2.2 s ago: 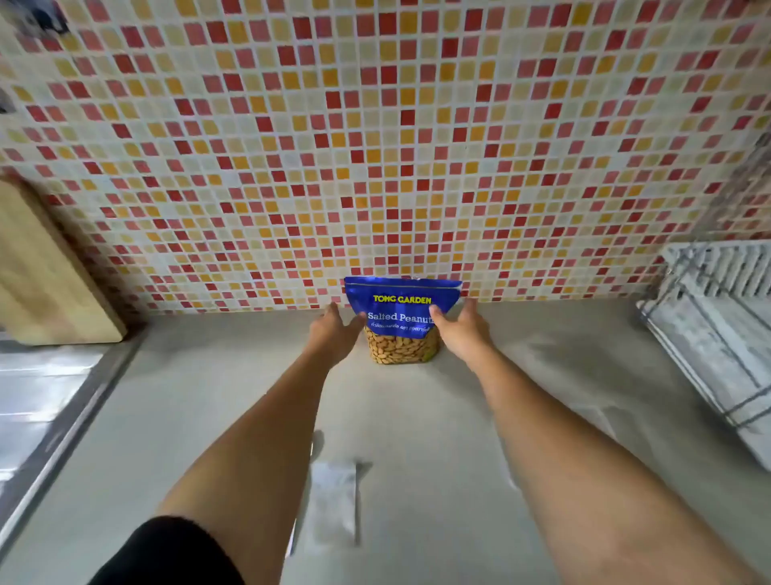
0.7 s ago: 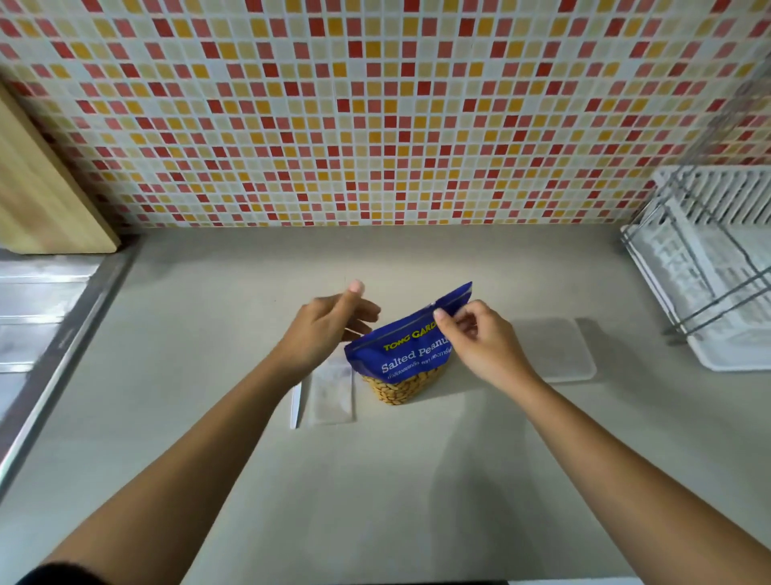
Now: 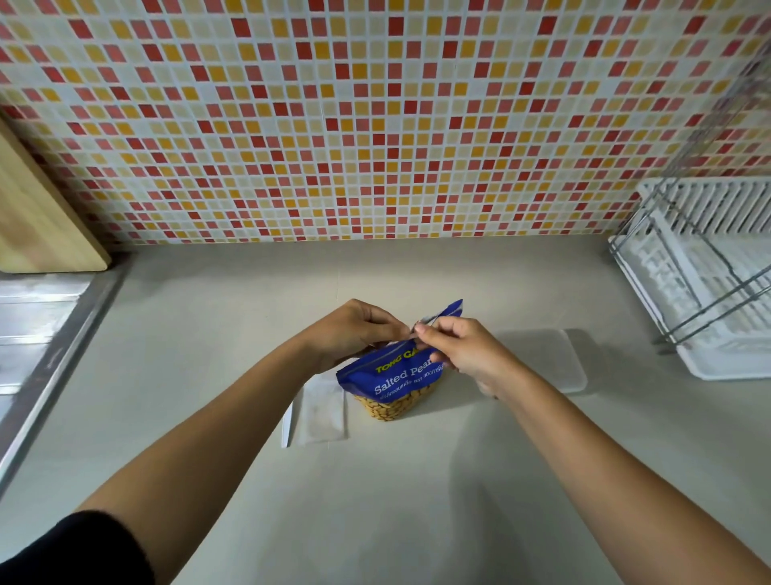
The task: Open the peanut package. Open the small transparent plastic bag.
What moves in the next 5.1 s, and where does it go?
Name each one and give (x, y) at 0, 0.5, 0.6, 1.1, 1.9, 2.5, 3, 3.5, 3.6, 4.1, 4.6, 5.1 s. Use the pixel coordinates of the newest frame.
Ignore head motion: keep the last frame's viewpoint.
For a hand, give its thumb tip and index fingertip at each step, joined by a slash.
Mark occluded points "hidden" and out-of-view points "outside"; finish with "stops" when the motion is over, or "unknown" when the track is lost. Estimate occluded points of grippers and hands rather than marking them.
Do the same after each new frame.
blue salted peanut package: (396, 373) (407, 376) (412, 377) (407, 351) (401, 315) stops
small transparent plastic bag: (322, 409) (322, 409) (322, 409) (322, 409) (322, 409) (322, 409) (322, 409) (323, 408) (324, 408) (368, 390) (398, 384) (403, 383)
left hand: (408, 330)/(409, 339) (408, 315)/(407, 322) (411, 314)/(411, 319) (398, 279)/(398, 280) (355, 312)/(362, 315) (328, 365)/(327, 348) (325, 385)/(324, 369) (320, 387)/(324, 387) (321, 384)/(324, 385) (336, 365)/(337, 365) (363, 390)/(375, 377) (368, 376)/(371, 380)
right hand: (416, 323)/(415, 336) (429, 325)/(423, 338) (433, 325)/(430, 339) (429, 361)/(437, 383) (442, 315)/(438, 307) (415, 376)/(421, 374) (372, 419)/(385, 402) (373, 419)/(384, 392) (372, 420)/(382, 391) (389, 377)/(386, 375) (421, 371)/(420, 365) (424, 379)/(425, 383)

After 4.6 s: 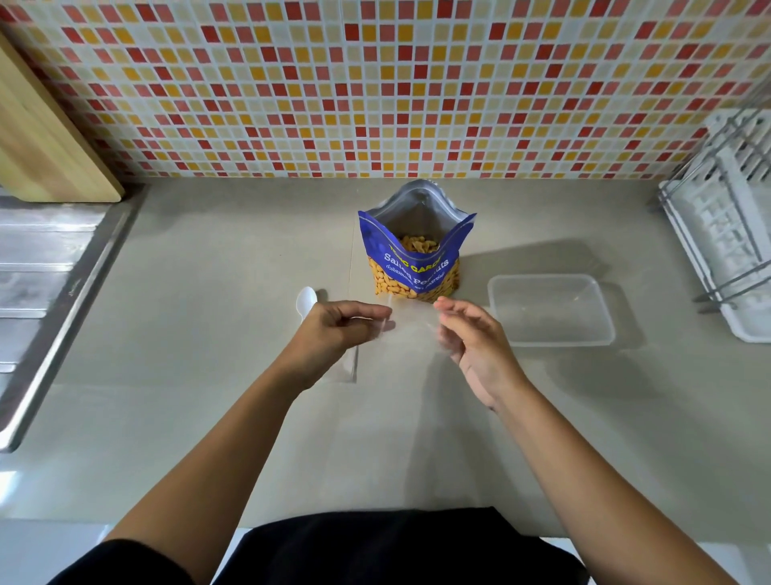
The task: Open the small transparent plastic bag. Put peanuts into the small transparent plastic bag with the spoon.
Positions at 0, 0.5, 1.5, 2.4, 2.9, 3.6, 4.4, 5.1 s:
white plastic spoon: (306, 304) (306, 304) (306, 304) (306, 304) (306, 304) (302, 333) (373, 198) (405, 224)
small transparent plastic bag: (413, 323) (418, 324) (420, 316) (409, 323) (413, 331) (415, 325) (479, 243) (475, 228)
left hand: (376, 329)/(389, 316) (382, 314)/(385, 318) (378, 307)/(384, 306) (381, 310)/(382, 309) (390, 314)/(392, 315) (299, 333)/(291, 346) (362, 182)/(358, 183) (400, 198)/(397, 213)
right hand: (438, 312)/(438, 306) (441, 320)/(442, 324) (455, 307)/(452, 311) (396, 347)/(411, 288) (379, 355)/(403, 292) (396, 334)/(414, 288) (452, 256)/(480, 225) (443, 242)/(464, 212)

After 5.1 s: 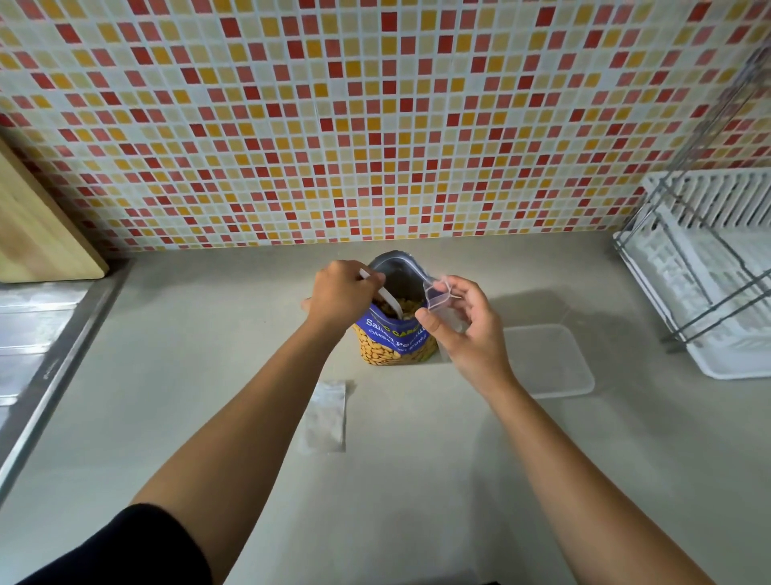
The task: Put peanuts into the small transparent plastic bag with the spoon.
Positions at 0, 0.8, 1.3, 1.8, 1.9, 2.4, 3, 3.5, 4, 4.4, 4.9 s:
white plastic spoon: (384, 293) (352, 275) (356, 243) (378, 182) (349, 172) (389, 297) (379, 282) (346, 254) (386, 226) (342, 190) (385, 297)
small transparent plastic bag: (446, 305) (442, 295) (425, 287) (413, 272) (417, 275) (446, 285) (448, 287) (448, 288) (417, 282) (432, 283) (471, 273)
left hand: (378, 268)/(376, 281) (316, 244)/(320, 252) (322, 203)/(326, 215) (373, 114)/(372, 131) (325, 98)/(330, 114) (386, 272)/(381, 278) (358, 249)/(359, 263) (313, 225)/(315, 231) (384, 177)/(381, 194) (329, 143)/(329, 156) (386, 263)/(367, 247)
right hand: (419, 311)/(437, 281) (418, 300)/(443, 265) (392, 296)/(423, 259) (388, 275)/(413, 249) (394, 276)/(419, 251) (425, 284)/(442, 262) (429, 288)/(445, 264) (420, 289)/(445, 262) (387, 280)/(416, 253) (410, 274)/(439, 253) (461, 249)/(486, 242)

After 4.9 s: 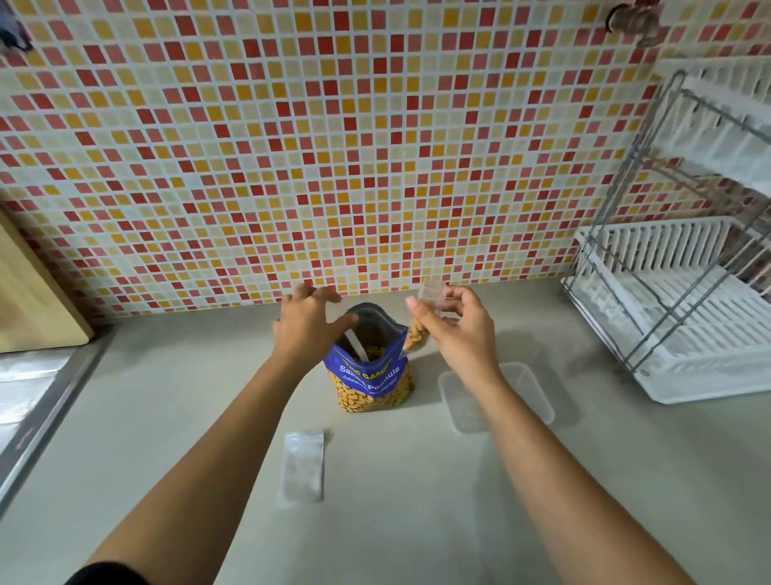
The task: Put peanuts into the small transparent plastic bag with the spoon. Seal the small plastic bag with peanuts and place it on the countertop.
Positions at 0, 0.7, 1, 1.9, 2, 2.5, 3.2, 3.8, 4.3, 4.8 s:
white plastic spoon: (355, 344) (337, 338) (337, 338) (337, 338) (337, 338) (337, 338) (337, 338) hidden hidden hidden
small transparent plastic bag: (422, 316) (481, 358) (540, 433) (537, 486) stops
small transparent plastic bag: (302, 467) (302, 467) (302, 467) (302, 467) (302, 467) (302, 467) (301, 461) (338, 333) (367, 322) (368, 326)
left hand: (354, 313)/(338, 300) (480, 373)/(484, 389) (537, 440)/(542, 465) (470, 463)/(464, 469) (426, 465)/(427, 474) (294, 466)/(272, 468) (288, 451)/(288, 455) (334, 350)/(328, 353) (332, 313)/(329, 307) (333, 320)/(341, 312)
right hand: (412, 297)/(434, 290) (493, 332)/(496, 337) (544, 402)/(551, 410) (501, 438)/(507, 442) (455, 453)/(459, 454) (354, 495)/(365, 465) (356, 480)/(367, 446) (362, 355)/(371, 351) (390, 315)/(394, 298) (390, 321)/(402, 291)

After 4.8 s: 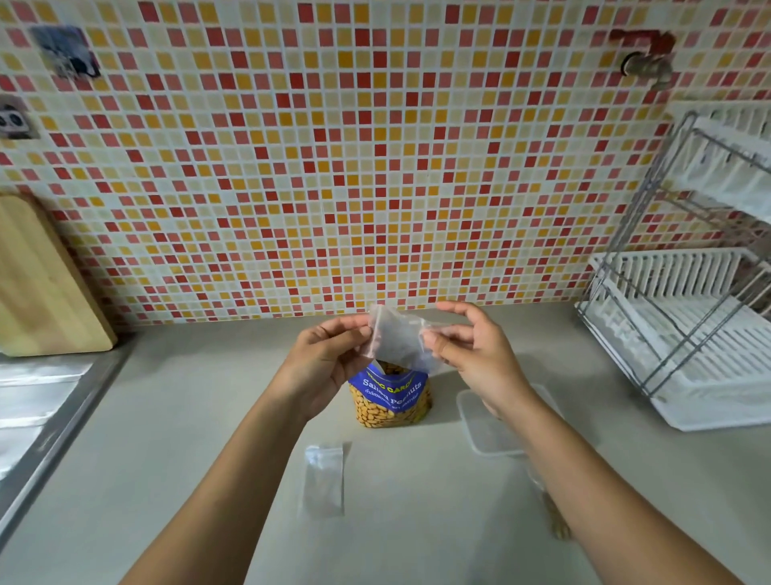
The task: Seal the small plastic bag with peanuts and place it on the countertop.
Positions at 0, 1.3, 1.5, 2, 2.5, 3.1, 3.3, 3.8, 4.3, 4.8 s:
small transparent plastic bag: (401, 339) (419, 343) (416, 344) (413, 347) (417, 355) (420, 350) (418, 355) (418, 356) (416, 359) (443, 351)
left hand: (367, 332)/(375, 324) (376, 337)/(384, 343) (372, 339)/(381, 344) (375, 334)/(382, 339) (392, 341)/(398, 344) (394, 336)/(404, 346) (400, 341)/(408, 348) (400, 340)/(409, 343) (388, 339)/(408, 347) (369, 330)/(360, 340)
right hand: (423, 335)/(435, 306) (441, 333)/(453, 305) (443, 332)/(454, 308) (401, 359)/(421, 298) (390, 373)/(403, 330) (396, 370)/(408, 321) (391, 378)/(404, 323) (391, 378)/(405, 325) (391, 374)/(405, 330) (426, 358)/(434, 328)

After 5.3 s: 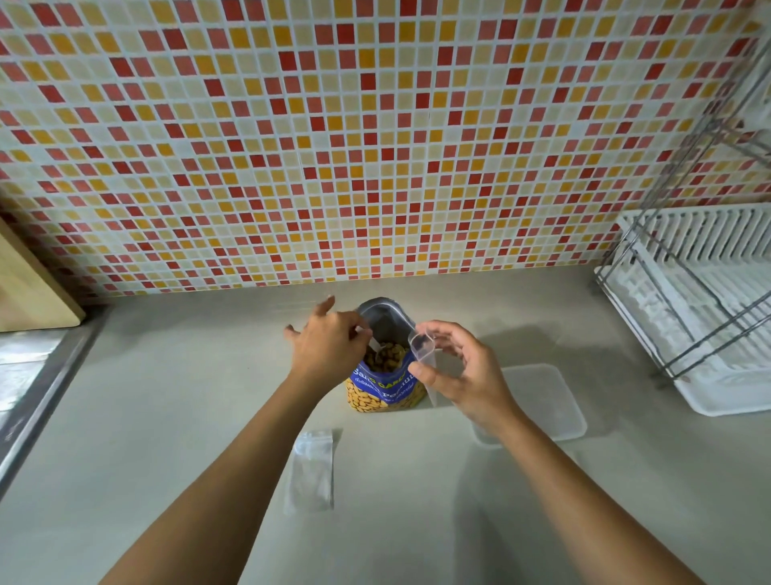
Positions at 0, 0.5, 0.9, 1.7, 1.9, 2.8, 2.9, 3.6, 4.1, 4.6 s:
white plastic spoon: (372, 343) (377, 340) (373, 335) (330, 307) (340, 294) (366, 347) (368, 354) (371, 340) (348, 327) (339, 290)
small transparent plastic bag: (431, 361) (433, 361) (434, 361) (416, 342) (408, 333) (424, 352) (424, 352) (430, 354) (436, 341) (410, 339)
left hand: (364, 325)/(369, 329) (349, 315)/(360, 315) (337, 306)/(346, 313) (273, 275)/(288, 283) (290, 252)/(305, 263) (364, 331)/(363, 323) (367, 330)/(361, 335) (342, 309)/(349, 317) (306, 298)/(317, 306) (299, 244)/(310, 255)
right hand: (411, 367)/(417, 329) (414, 366)/(420, 327) (414, 372)/(419, 331) (387, 359)/(408, 316) (377, 349)/(400, 309) (406, 345)/(423, 318) (405, 344)/(421, 318) (411, 347)/(426, 319) (408, 346)/(429, 309) (378, 349)/(402, 309)

